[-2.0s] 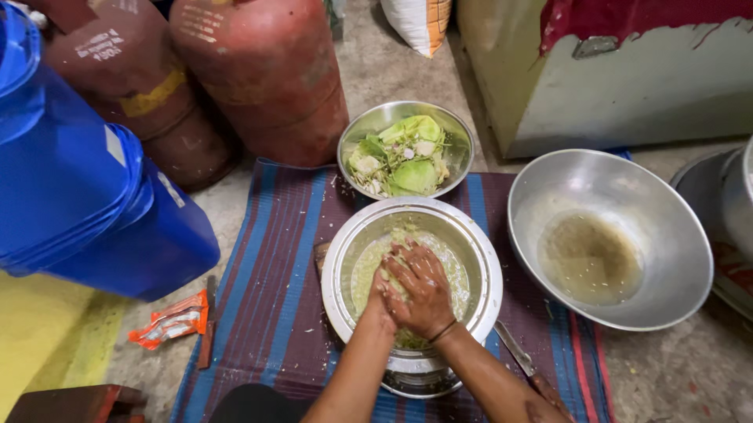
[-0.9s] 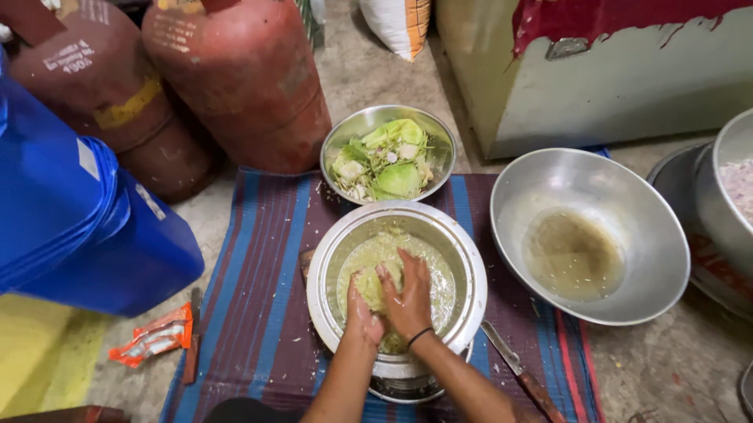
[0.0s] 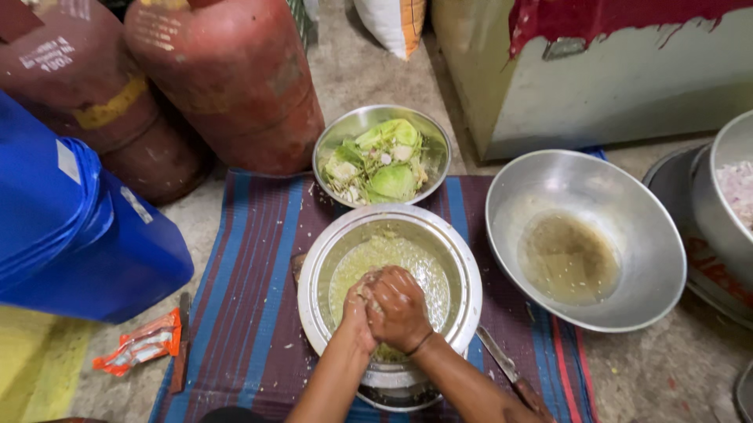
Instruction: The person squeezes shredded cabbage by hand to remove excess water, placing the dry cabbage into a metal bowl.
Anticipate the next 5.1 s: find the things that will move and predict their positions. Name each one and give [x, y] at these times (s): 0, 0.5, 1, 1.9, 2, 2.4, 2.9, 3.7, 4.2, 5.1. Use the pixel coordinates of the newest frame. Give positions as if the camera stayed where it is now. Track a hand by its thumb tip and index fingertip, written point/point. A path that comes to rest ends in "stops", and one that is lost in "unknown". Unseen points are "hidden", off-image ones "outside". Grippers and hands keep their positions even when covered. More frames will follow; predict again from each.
clump of shredded cabbage: [379, 305] [375, 298] [374, 289] [431, 223] [432, 182] [432, 104] [432, 135] [401, 173] [411, 169] [423, 143]
left hand: [370, 268]/[388, 268] [362, 271]/[380, 268] [370, 249]/[379, 251] [455, 205]/[446, 178] [454, 163]/[443, 120] [451, 84]/[444, 24] [453, 131]/[459, 77] [342, 159]/[368, 153] [422, 138]/[397, 115] [437, 123]/[438, 93]
right hand: [371, 298]/[370, 287] [361, 301]/[363, 273] [365, 284]/[362, 265] [443, 184]/[416, 189] [446, 143]/[410, 151] [437, 45]/[407, 53] [433, 95]/[417, 108] [414, 114]/[400, 147] [423, 131]/[394, 130] [424, 102]/[418, 117]

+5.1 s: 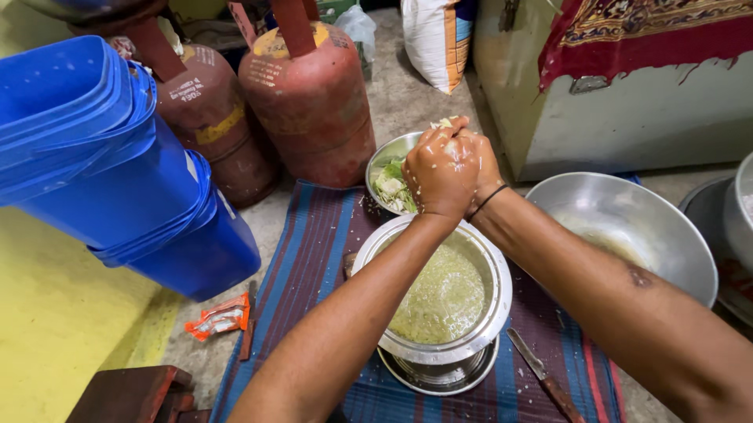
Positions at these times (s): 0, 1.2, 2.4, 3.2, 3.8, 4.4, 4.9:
clump of shredded cabbage: [453, 159] [466, 157] [463, 167] [458, 174] [451, 253] [438, 276] [430, 282]
left hand: [462, 142]/[463, 122] [496, 140]/[479, 153] [490, 151]/[476, 164] [483, 158]/[469, 172] [468, 239]/[460, 246] [464, 264]/[454, 262] [394, 240]/[403, 239]
right hand: [455, 132]/[450, 141] [491, 124]/[447, 137] [482, 142]/[445, 152] [479, 151]/[443, 159] [466, 229]/[436, 235] [433, 255]/[416, 264] [433, 263]/[422, 274]

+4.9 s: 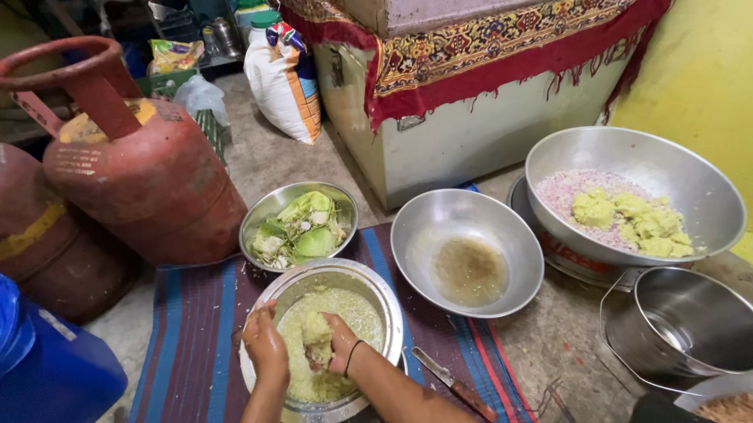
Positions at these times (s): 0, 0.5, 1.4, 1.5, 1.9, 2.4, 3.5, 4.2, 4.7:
clump of shredded cabbage: [315, 334] [521, 128] hidden hidden hidden hidden hidden hidden hidden
clump of shredded cabbage: hidden hidden hidden hidden hidden [288, 358] [273, 337] stops
left hand: [260, 306]/[273, 301] [284, 340]/[289, 339] [312, 412]/[293, 368] [310, 417]/[293, 372] [306, 401]/[291, 359] [278, 343]/[297, 342] [260, 318]/[274, 318] [269, 317]/[281, 321] [259, 316]/[274, 315]
right hand: [315, 312]/[305, 329] [540, 117]/[519, 115] [344, 351]/[329, 319] [354, 373]/[346, 329] [334, 385]/[335, 349] [302, 376]/[300, 348] [281, 392]/[272, 358] [353, 375]/[354, 374] [317, 332]/[319, 338]

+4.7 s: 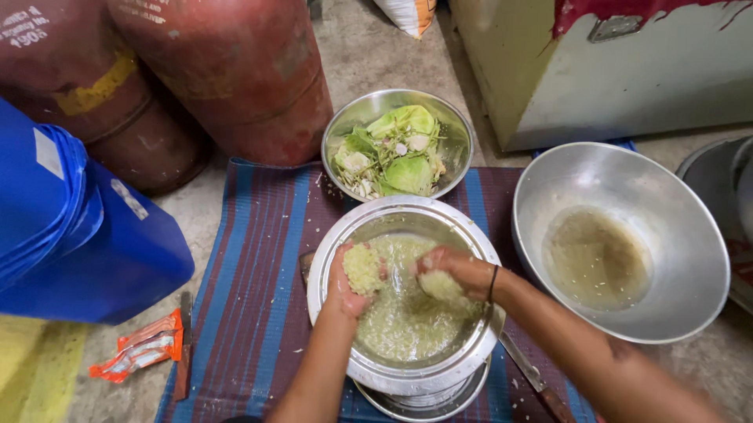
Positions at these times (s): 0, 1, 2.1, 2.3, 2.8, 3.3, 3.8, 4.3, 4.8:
clump of shredded cabbage: [361, 268] [393, 298] [344, 285] [344, 281] [349, 280] [372, 302] [363, 282] [356, 268] [352, 269]
left hand: [351, 242]/[367, 244] [371, 279]/[389, 277] [332, 255]/[350, 261] [334, 255]/[351, 261] [335, 252]/[352, 255] [358, 276]/[377, 272] [342, 261]/[363, 255] [338, 242]/[359, 241] [337, 244]/[358, 243]
right hand: [421, 285]/[422, 292] [393, 299]/[389, 279] [367, 297]/[366, 274] [364, 332]/[357, 327] [409, 294]/[399, 303] [374, 316]/[366, 284] [411, 257]/[412, 232] [362, 338]/[360, 338] [424, 274]/[423, 265]

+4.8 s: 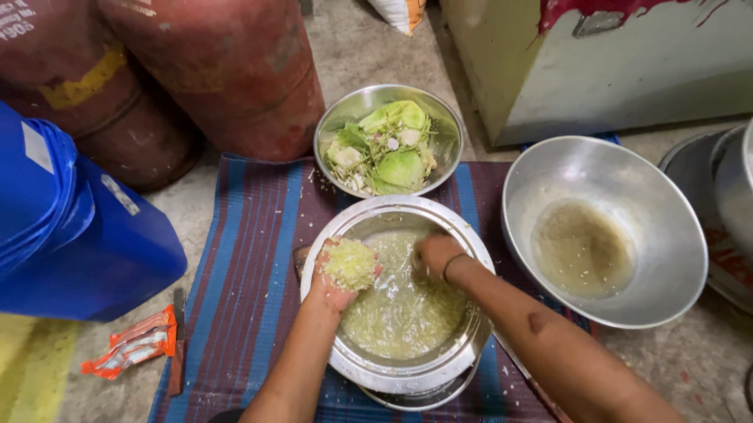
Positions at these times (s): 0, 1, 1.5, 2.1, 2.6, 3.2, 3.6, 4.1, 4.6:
clump of shredded cabbage: [348, 263] [355, 267] [380, 298] [383, 295] [393, 297] [380, 307] [378, 302] [423, 258] [498, 176]
left hand: [333, 238]/[354, 237] [336, 240]/[357, 238] [369, 267]/[387, 253] [371, 266]/[388, 264] [371, 273]/[389, 271] [373, 273]/[389, 271] [370, 271]/[388, 268] [440, 248]/[425, 226] [545, 158]/[531, 91]
right hand: [421, 268]/[419, 259] [432, 316]/[422, 323] [374, 294]/[366, 274] [382, 295]/[375, 274] [392, 296]/[397, 259] [378, 310]/[376, 282] [376, 308]/[372, 286] [446, 224]/[429, 225] [503, 115]/[458, 132]

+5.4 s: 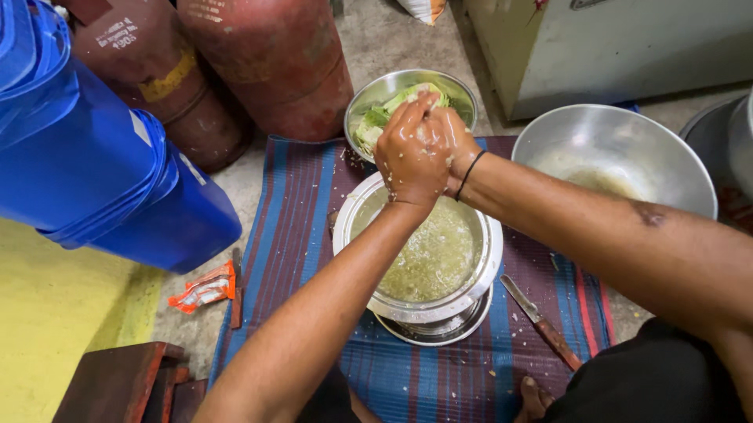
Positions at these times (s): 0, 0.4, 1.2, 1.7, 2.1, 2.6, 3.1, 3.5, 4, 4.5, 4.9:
clump of shredded cabbage: [428, 139] [399, 172] [430, 153] [434, 145] [433, 146] [433, 144] [431, 168] [394, 200] [420, 177] [435, 161] [437, 153]
left hand: [429, 121]/[432, 94] [371, 155]/[385, 145] [433, 127]/[428, 106] [450, 117]/[448, 122] [447, 120]/[446, 128] [451, 113]/[446, 125] [435, 123]/[436, 134] [363, 182]/[381, 177] [419, 149]/[398, 123] [456, 132]/[456, 131] [456, 127]/[456, 131]
right hand: [423, 107]/[417, 120] [403, 127]/[393, 151] [432, 125]/[414, 136] [446, 111]/[419, 129] [443, 112]/[418, 131] [449, 110]/[425, 127] [423, 132]/[405, 151] [403, 155]/[407, 170] [417, 153]/[401, 164] [424, 129]/[413, 141] [435, 119]/[419, 134]

